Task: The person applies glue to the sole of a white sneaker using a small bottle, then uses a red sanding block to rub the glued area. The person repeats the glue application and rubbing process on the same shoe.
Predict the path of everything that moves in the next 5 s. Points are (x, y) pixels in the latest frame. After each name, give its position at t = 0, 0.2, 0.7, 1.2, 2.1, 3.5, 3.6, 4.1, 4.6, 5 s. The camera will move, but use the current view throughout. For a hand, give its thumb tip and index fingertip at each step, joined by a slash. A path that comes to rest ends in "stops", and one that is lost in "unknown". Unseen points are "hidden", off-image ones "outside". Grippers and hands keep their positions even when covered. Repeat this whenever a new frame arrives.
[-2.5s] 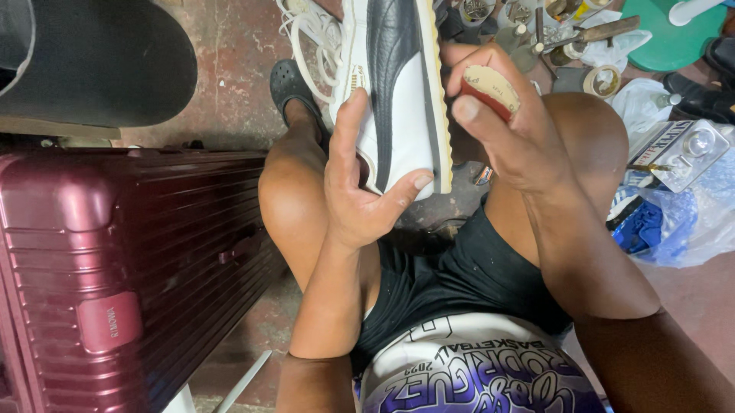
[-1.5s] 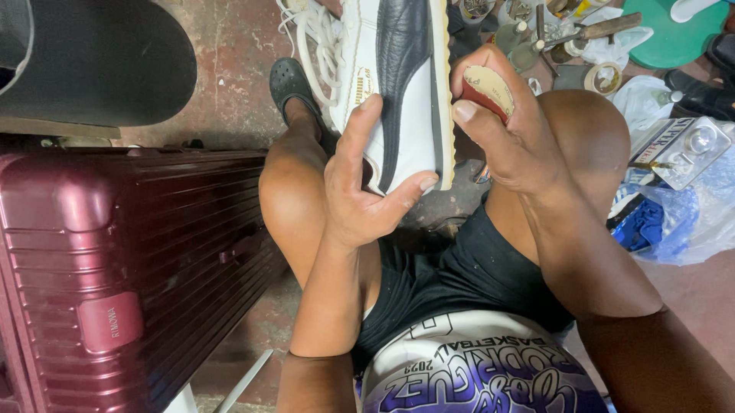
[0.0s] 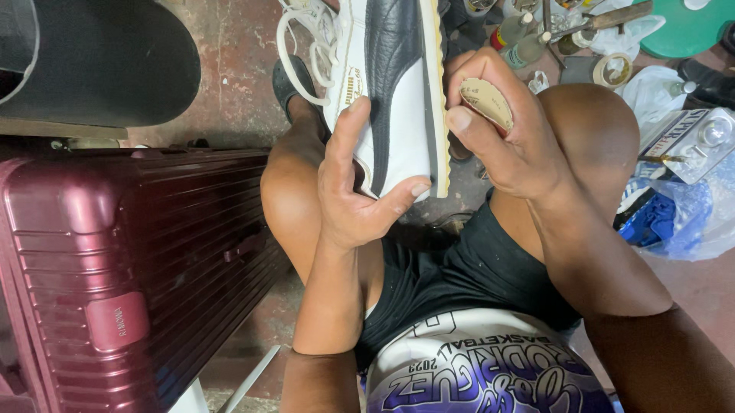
white Puma sneaker with black stripe: (393, 67) (391, 65) (368, 64) (387, 39) (413, 69) (471, 141) stops
red folded sandpaper block: (486, 103) (486, 104) (664, 94) (523, 186) hidden hidden hidden hidden hidden hidden
small white glue bottle: hidden hidden (576, 107) (576, 107) (577, 91) (568, 197) stops
left hand: (424, 183)/(363, 109) (423, 182)/(361, 108) (402, 174)/(315, 97) (402, 131)/(312, 68) (400, 173)/(374, 105) (415, 217)/(437, 154) (415, 218)/(438, 155) stops
right hand: (452, 115)/(459, 112) (455, 115)/(460, 112) (684, 65)/(654, 71) (526, 168)/(533, 171) (573, 88)/(578, 78) (562, 212)/(596, 182) (558, 211)/(594, 181) (549, 208)/(587, 177) (549, 208)/(593, 177) (550, 209)/(592, 181)

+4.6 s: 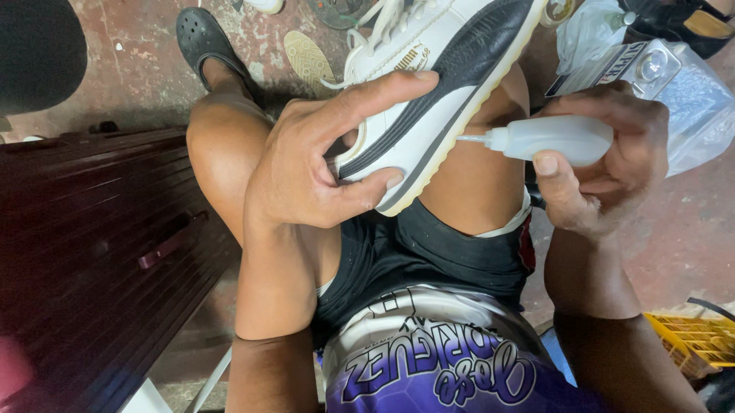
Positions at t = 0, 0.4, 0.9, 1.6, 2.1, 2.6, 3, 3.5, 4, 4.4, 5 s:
white Puma sneaker with black stripe: (448, 69) (451, 69) (453, 71) (452, 71) (452, 72) (454, 74) (454, 74) (450, 66) outside outside outside
small white glue bottle: (551, 138) (554, 141) (560, 143) (559, 141) (556, 144) (559, 143) (564, 136) (630, 93) (612, 52) (529, 61) (521, 54)
left hand: (386, 176)/(408, 88) (388, 177)/(410, 89) (389, 176)/(412, 90) (391, 176)/(415, 90) (391, 176)/(419, 89) (393, 177)/(420, 90) (394, 177)/(416, 94) (396, 172)/(406, 77) (396, 131)/(377, 29) (354, 124)/(273, 27) (343, 45)/outside
right hand: (540, 150)/(589, 107) (540, 152)/(589, 113) (542, 152)/(598, 112) (540, 152)/(597, 111) (538, 157)/(596, 114) (536, 153)/(589, 111) (541, 150)/(596, 104) (626, 117)/(660, 70) (611, 56)/(620, 33) (528, 62)/(535, 57) (522, 51)/(536, 42)

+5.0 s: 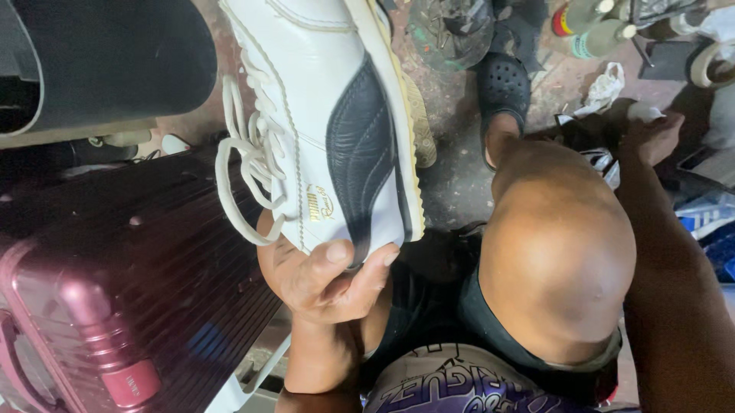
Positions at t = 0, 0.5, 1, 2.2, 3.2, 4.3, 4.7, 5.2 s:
white Puma sneaker with black stripe: (333, 115) (354, 157) (440, 305) (426, 281) (445, 278) (486, 307) (493, 305) (511, 302)
left hand: (389, 241)/(344, 237) (375, 302)/(280, 238) (430, 389)/(379, 324) (435, 367)/(378, 312) (423, 356)/(394, 305) (407, 374)/(410, 336) (408, 370)/(413, 331) (407, 337)/(413, 263)
right hand: (645, 109)/(669, 102) (649, 121)/(650, 125) outside/(598, 281) (536, 355)/(484, 219) (589, 347)/(591, 217) (624, 384)/(610, 223) (598, 370)/(602, 241) (578, 395)/(711, 242)

